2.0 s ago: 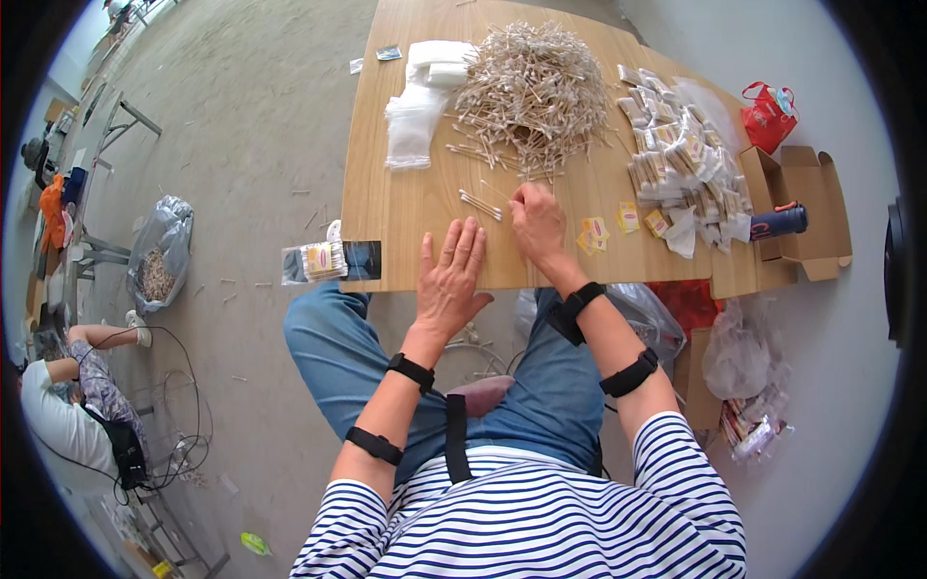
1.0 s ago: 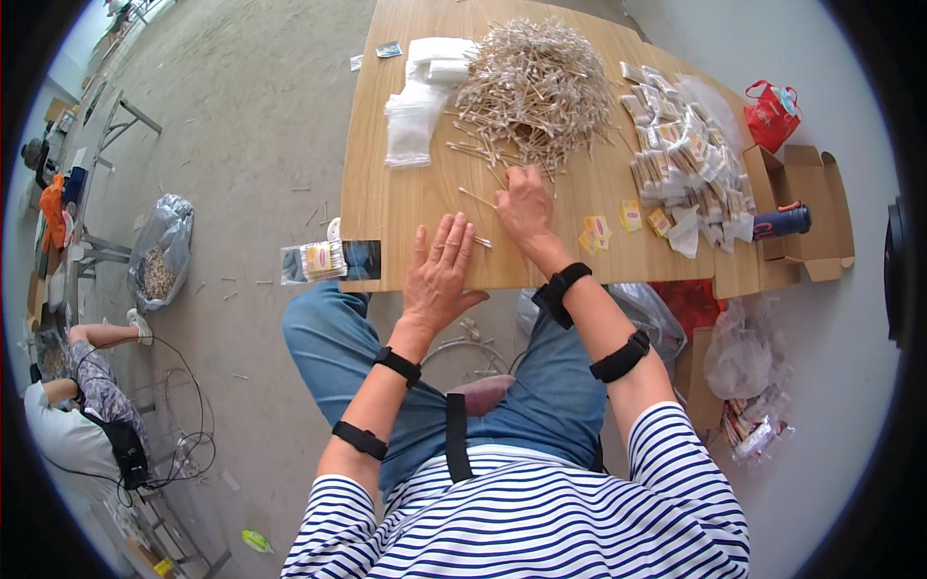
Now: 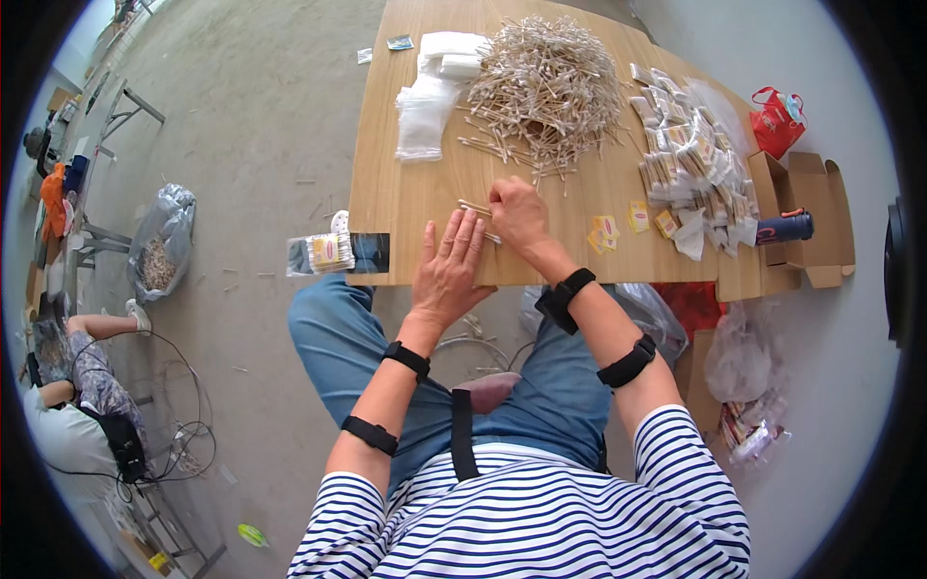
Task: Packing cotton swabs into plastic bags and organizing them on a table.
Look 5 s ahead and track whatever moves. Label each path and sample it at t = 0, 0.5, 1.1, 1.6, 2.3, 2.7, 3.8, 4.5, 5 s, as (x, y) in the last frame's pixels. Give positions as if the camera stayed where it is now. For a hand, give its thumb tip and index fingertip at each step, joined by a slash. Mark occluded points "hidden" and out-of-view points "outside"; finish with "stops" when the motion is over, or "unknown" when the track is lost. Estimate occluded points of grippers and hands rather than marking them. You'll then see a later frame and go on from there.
right hand: (496, 200)/(495, 200) (489, 218)/(487, 219) (490, 193)/(496, 190) (502, 202)/(505, 201) (515, 199)/(515, 196) (507, 214)/(504, 213) (524, 189)/(528, 186) (512, 197)/(515, 195) (522, 191)/(526, 190)

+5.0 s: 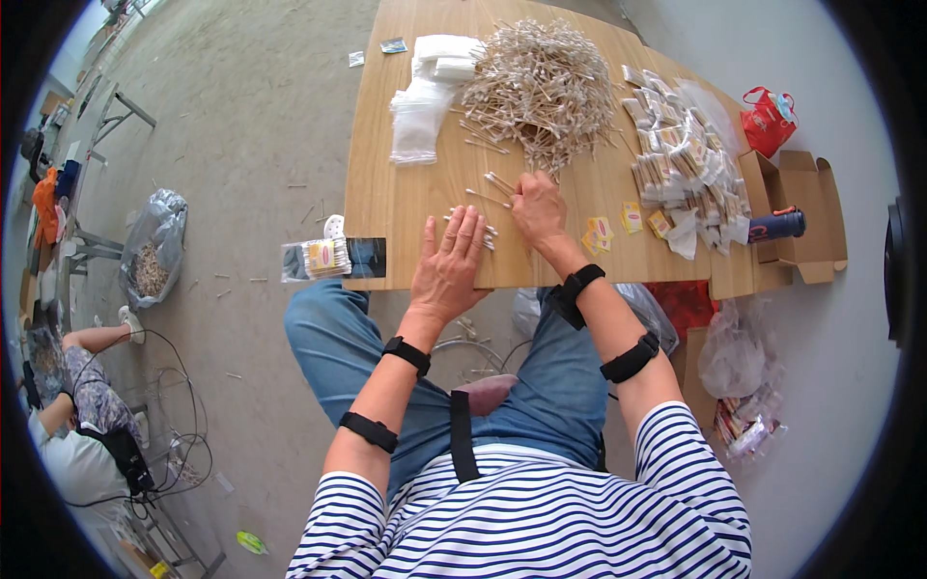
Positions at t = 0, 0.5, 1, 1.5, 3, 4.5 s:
right hand: (516, 193)/(520, 192) (507, 196)/(509, 193) (500, 205)/(495, 204) (513, 205)/(513, 200) (507, 199)/(511, 194) (545, 183)/(541, 183)

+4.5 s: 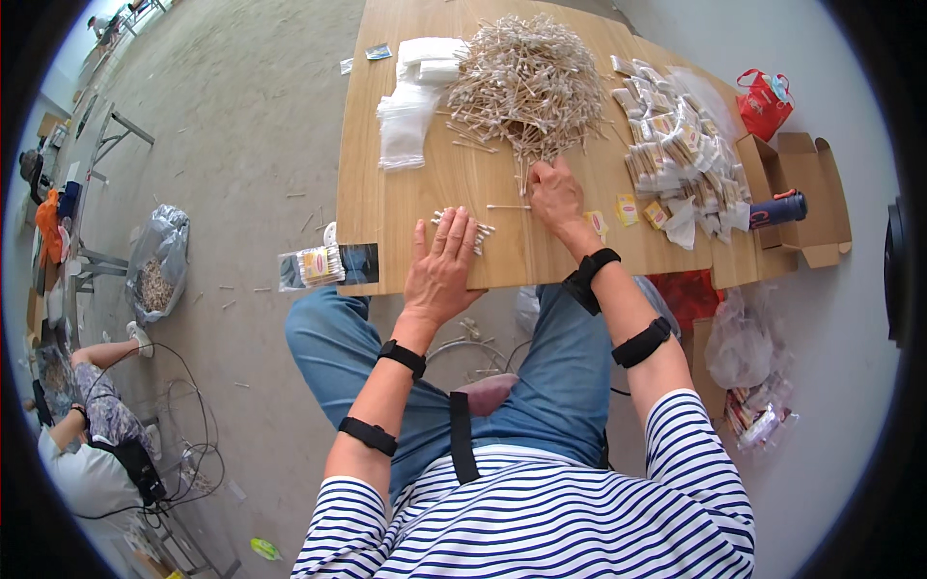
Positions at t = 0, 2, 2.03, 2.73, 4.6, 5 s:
bunch of cotton swabs: hidden (462, 227) (461, 227) (455, 234) (445, 235) (445, 235)
right hand: (538, 179)/(534, 179) (505, 197)/(508, 169) (507, 202)/(510, 174) (559, 186)/(556, 184) (475, 288)/(469, 221) (467, 292)/(469, 221)

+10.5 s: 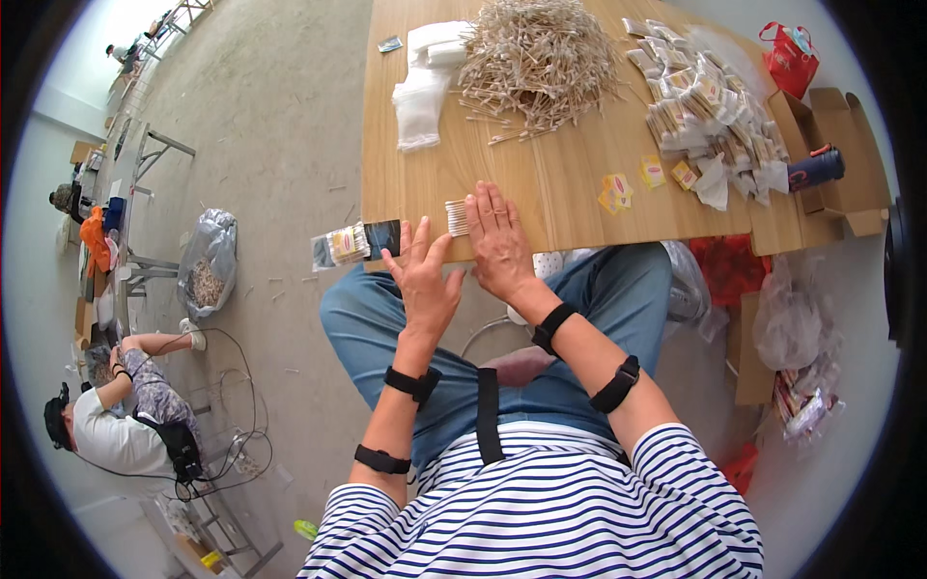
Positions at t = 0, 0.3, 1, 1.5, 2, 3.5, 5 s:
left hand: (458, 273)/(449, 238) (460, 270)/(451, 239) (464, 264)/(451, 235) (453, 250)/(449, 227) (449, 239)/(447, 222) (468, 278)/(446, 221) (468, 251)/(460, 206)

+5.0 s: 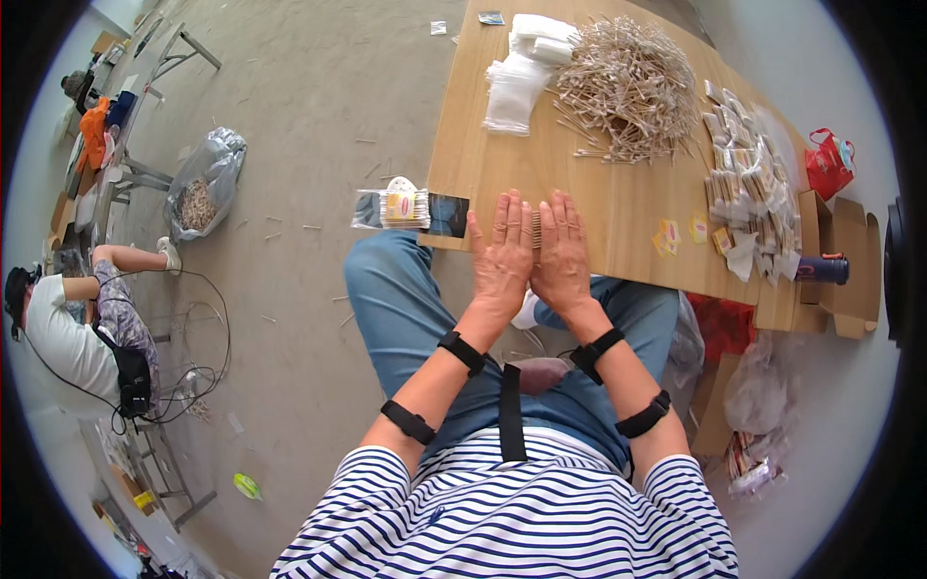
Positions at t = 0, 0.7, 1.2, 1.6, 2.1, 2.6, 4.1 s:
bunch of cotton swabs: (536, 227) (544, 231) (546, 233) (469, 219) (436, 210) (431, 210) (439, 210)
left hand: (516, 249)/(525, 204) (411, 241)/(420, 240) (389, 189)/(406, 197) (394, 197)/(406, 197) (388, 193)/(404, 194) stops
right hand: (536, 251)/(546, 203) (539, 273)/(552, 207) (534, 279)/(555, 207) (456, 270)/(484, 192) (434, 230)/(457, 184) (430, 231)/(455, 184) (426, 251)/(464, 188)

